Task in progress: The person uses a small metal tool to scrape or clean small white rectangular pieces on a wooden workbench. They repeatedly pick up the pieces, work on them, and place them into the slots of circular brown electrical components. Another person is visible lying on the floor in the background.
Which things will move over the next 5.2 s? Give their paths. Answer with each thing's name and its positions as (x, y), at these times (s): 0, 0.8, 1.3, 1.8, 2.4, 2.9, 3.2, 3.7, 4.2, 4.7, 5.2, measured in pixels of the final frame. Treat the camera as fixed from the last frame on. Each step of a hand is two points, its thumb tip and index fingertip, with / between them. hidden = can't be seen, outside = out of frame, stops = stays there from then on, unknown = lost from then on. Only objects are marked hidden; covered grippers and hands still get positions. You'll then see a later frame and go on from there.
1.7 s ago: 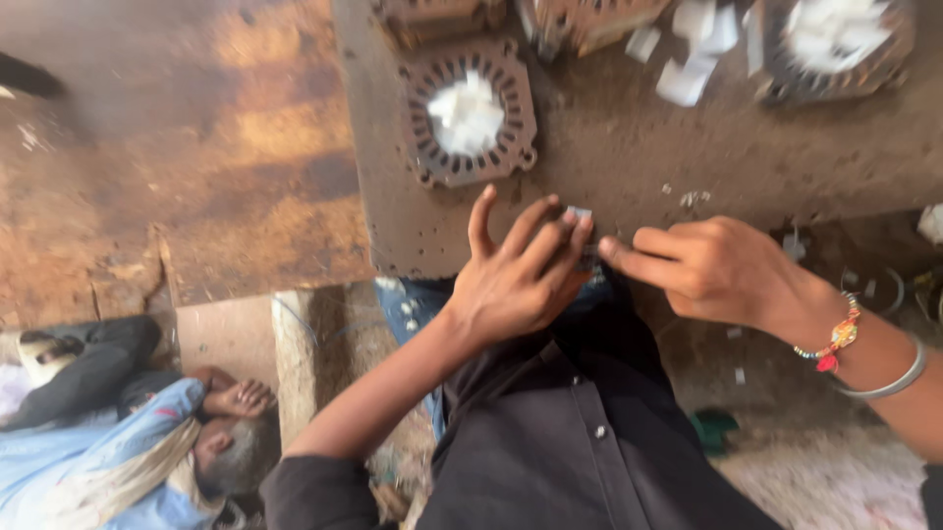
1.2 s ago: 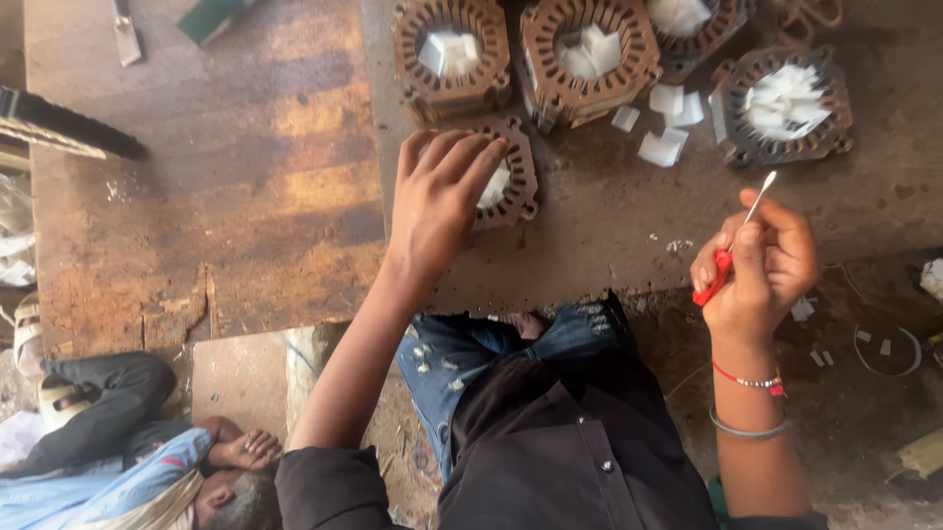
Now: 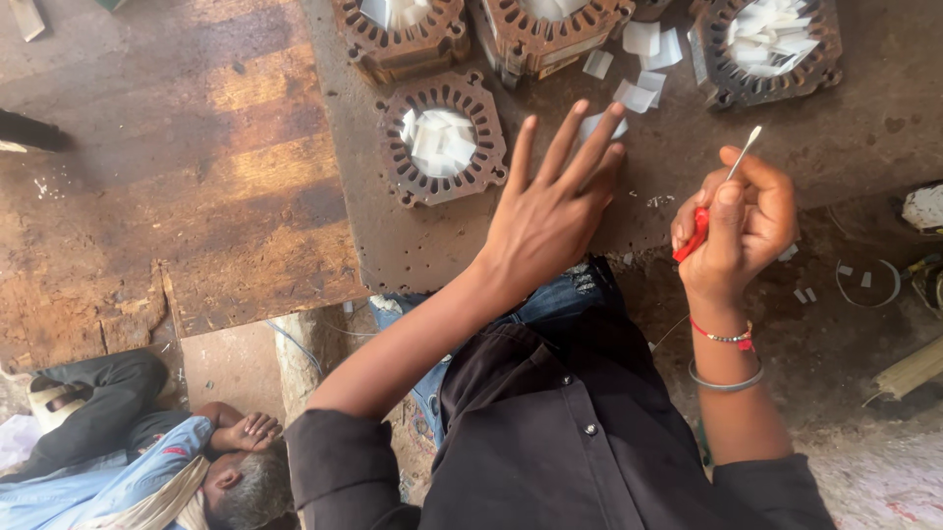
red-handled screwdriver: (716, 199) (628, 221) (577, 233) (564, 241) (568, 233) (573, 226) (567, 251) (563, 248) (670, 227) (676, 220) hidden
small white rectangular piece: (606, 128) (543, 217) (549, 228) (542, 220) (553, 241) (551, 241) (545, 241) (540, 226) hidden hidden hidden
small white rectangular piece: (634, 97) (634, 97) (634, 97) (634, 97) (634, 97) (634, 97) (634, 97) (634, 97) (634, 97) (634, 97) (552, 236)
left hand: (606, 203)/(617, 152) (540, 260)/(567, 213) (546, 268)/(555, 234) (533, 274)/(551, 220) (546, 250)/(551, 218) (546, 289)/(577, 249) (528, 284)/(552, 257) (549, 268)/(544, 229) (401, 125)/(439, 112) (554, 163)/(601, 106) (539, 267)/(548, 226)
right hand: (728, 184)/(725, 163) (653, 218)/(644, 193) (624, 263)/(575, 225) (609, 260)/(575, 236) (625, 330)/(579, 310) (615, 251)/(579, 222) (624, 267)/(571, 249) (624, 259)/(574, 246) (677, 209)/(672, 180) (684, 205)/(682, 171) (632, 244)/(613, 218)

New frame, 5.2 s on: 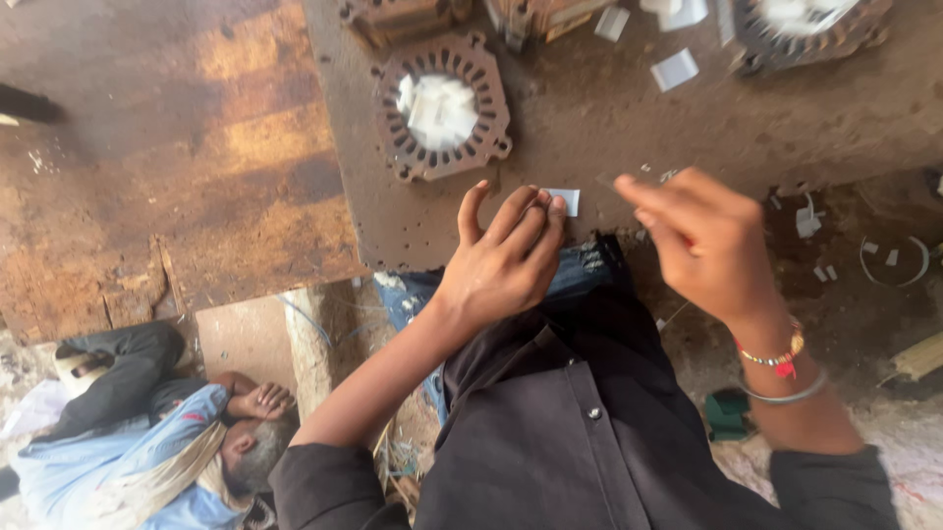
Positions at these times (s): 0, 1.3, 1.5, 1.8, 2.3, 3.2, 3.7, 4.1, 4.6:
red-handled screwdriver: hidden (629, 233) (594, 204) (582, 216) (572, 221) (711, 173) (704, 177) (587, 188) (579, 195)
small white rectangular piece: (561, 202) (552, 200) (557, 201) (554, 197) (541, 193) hidden hidden hidden hidden
small white rectangular piece: (675, 69) (675, 69) (675, 69) (675, 69) (675, 69) (675, 69) (589, 154) (549, 189) (545, 178)
left hand: (548, 236)/(559, 192) (550, 235)/(562, 202) (550, 252)/(577, 217) (544, 251)/(562, 213) (539, 239)/(553, 192) (463, 108)/(494, 46) (568, 203)/(600, 155) (548, 246)/(571, 204) (540, 252)/(565, 207)
right hand: (648, 212)/(628, 183) (671, 248)/(640, 226) (640, 227)/(606, 199) (646, 235)/(588, 215) (607, 234)/(584, 217) (722, 156)/(715, 132) (714, 159)/(700, 144) (638, 211)/(600, 183) (635, 223)/(589, 191)

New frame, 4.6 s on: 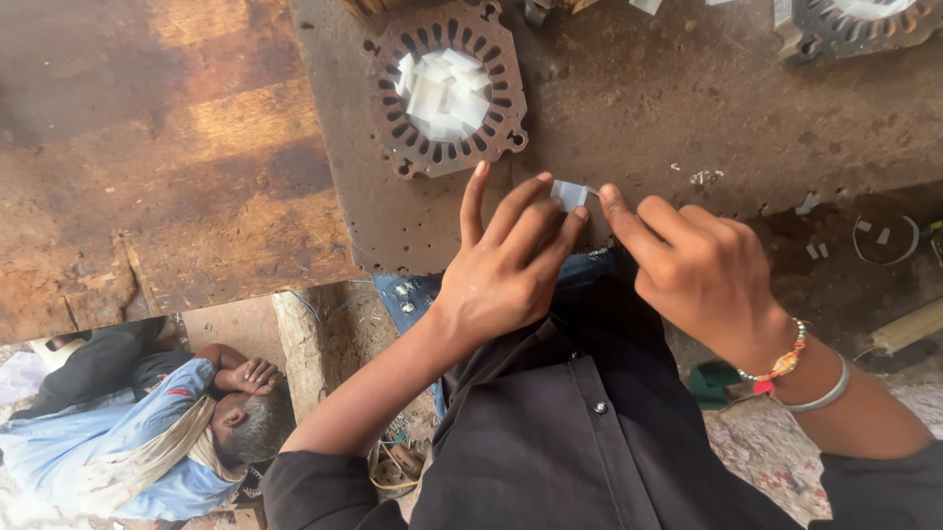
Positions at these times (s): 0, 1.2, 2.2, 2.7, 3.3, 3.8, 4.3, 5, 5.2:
red-handled screwdriver: (595, 193) (636, 234) (587, 226) (722, 192) (733, 180) (733, 185) (726, 192) (610, 200) (617, 195)
small white rectangular piece: (569, 194) (578, 231) (563, 200) (470, 103) hidden hidden hidden hidden hidden
small white rectangular piece: outside outside outside outside outside outside (630, 132) (586, 183) (590, 184)
left hand: (548, 256)/(580, 209) (574, 231)/(550, 202) (559, 234)/(564, 201) (431, 98)/(475, 76) (582, 105)/(643, 33) (644, 45)/(668, 3) (616, 197)/(612, 126) (568, 241)/(591, 192) (564, 240)/(593, 196)
right hand: (654, 228)/(606, 190) (668, 254)/(647, 230) (631, 233)/(615, 224) (725, 172)/(717, 156) (744, 158)/(737, 139) (745, 169)/(744, 140) (734, 170)/(730, 144) (683, 227)/(625, 195) (686, 224)/(631, 189)

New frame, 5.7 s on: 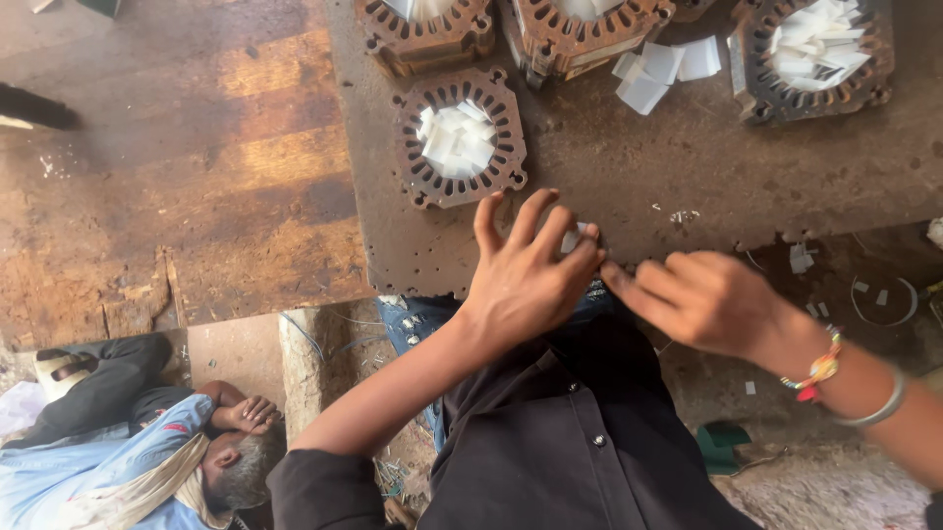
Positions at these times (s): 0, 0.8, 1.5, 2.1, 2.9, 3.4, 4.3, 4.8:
red-handled screwdriver: (604, 262) (600, 224) (589, 241) (703, 218) (711, 218) (712, 218) (640, 227) (605, 231)
small white rectangular piece: (578, 236) (557, 232) (566, 233) (481, 116) hidden hidden hidden hidden
small white rectangular piece: (641, 91) (641, 91) (641, 91) (641, 91) (641, 91) (640, 121) (588, 215) (577, 218)
left hand: (596, 263)/(593, 231) (561, 260)/(573, 234) (564, 268)/(567, 229) (442, 126)/(479, 100) (475, 107)/(516, 54) (608, 177)/(625, 138) (550, 270)/(590, 222) (548, 278)/(588, 229)
right hand: (645, 288)/(616, 269) (641, 251)/(609, 220) (629, 254)/(608, 237) (709, 206)/(700, 186) (720, 206)/(708, 183) (722, 207)/(711, 181) (620, 199)/(597, 166) (651, 257)/(616, 226)

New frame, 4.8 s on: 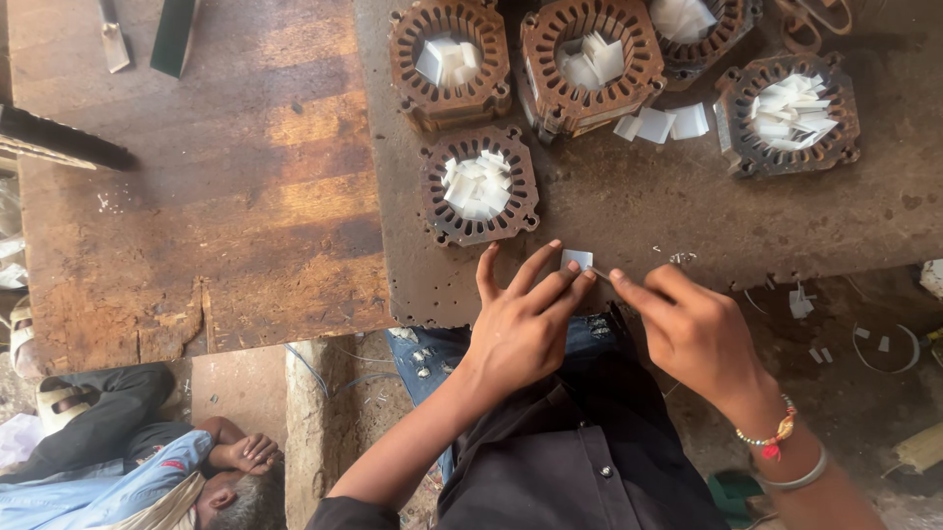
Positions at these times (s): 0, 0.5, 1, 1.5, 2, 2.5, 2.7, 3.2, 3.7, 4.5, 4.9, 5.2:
red-handled screwdriver: (604, 275) (599, 290) (613, 351) (720, 284) (713, 263) (714, 253) (676, 270) (603, 303) (600, 319) (641, 344) (630, 349) (616, 352)
small white rectangular piece: (578, 262) (572, 267) (588, 280) (582, 289) (580, 284) (584, 277) (581, 260) (582, 276) (574, 298) (572, 287) (591, 324) hidden
left hand: (552, 319)/(588, 273) (594, 325)/(585, 263) (563, 307)/(591, 281) (574, 318)/(597, 291) (574, 315)/(601, 287) (576, 335)/(602, 285) (566, 328)/(589, 281) (565, 335)/(589, 297) (589, 327)/(585, 286) (561, 303)/(575, 272) (585, 345)/(608, 320) (599, 302)/(599, 293)
right hand: (647, 299)/(613, 270) (644, 316)/(612, 285) (649, 371)/(624, 349) (723, 273)/(721, 248) (717, 252)/(707, 229) (717, 239)/(702, 221) (681, 276)/(648, 247) (672, 333)/(616, 301) (667, 350)/(613, 316) (657, 363)/(651, 343) (645, 371)/(639, 353) (633, 373)/(628, 359)

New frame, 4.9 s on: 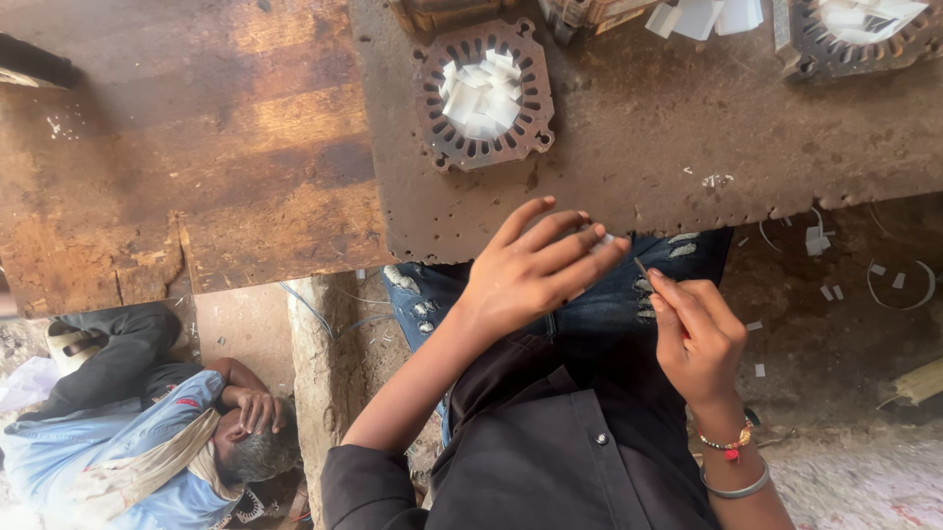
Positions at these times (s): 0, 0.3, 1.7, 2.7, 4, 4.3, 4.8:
red-handled screwdriver: (644, 269) (629, 273) (765, 198) (767, 183) (773, 188) stops
small white rectangular piece: (606, 240) hidden (506, 135) hidden hidden hidden hidden
left hand: (595, 265)/(625, 235) (615, 216)/(616, 205) (541, 152)/(542, 132) (465, 89)/(494, 47) (537, 92)/(515, 14) (528, 89)/(528, 40) (530, 91)/(519, 6)
right hand: (658, 292)/(653, 273) (645, 295)/(642, 280) (771, 179)/(763, 160) (777, 173)/(753, 164) (785, 182)/(760, 169) (790, 176)/(764, 167) (792, 174)/(766, 167)

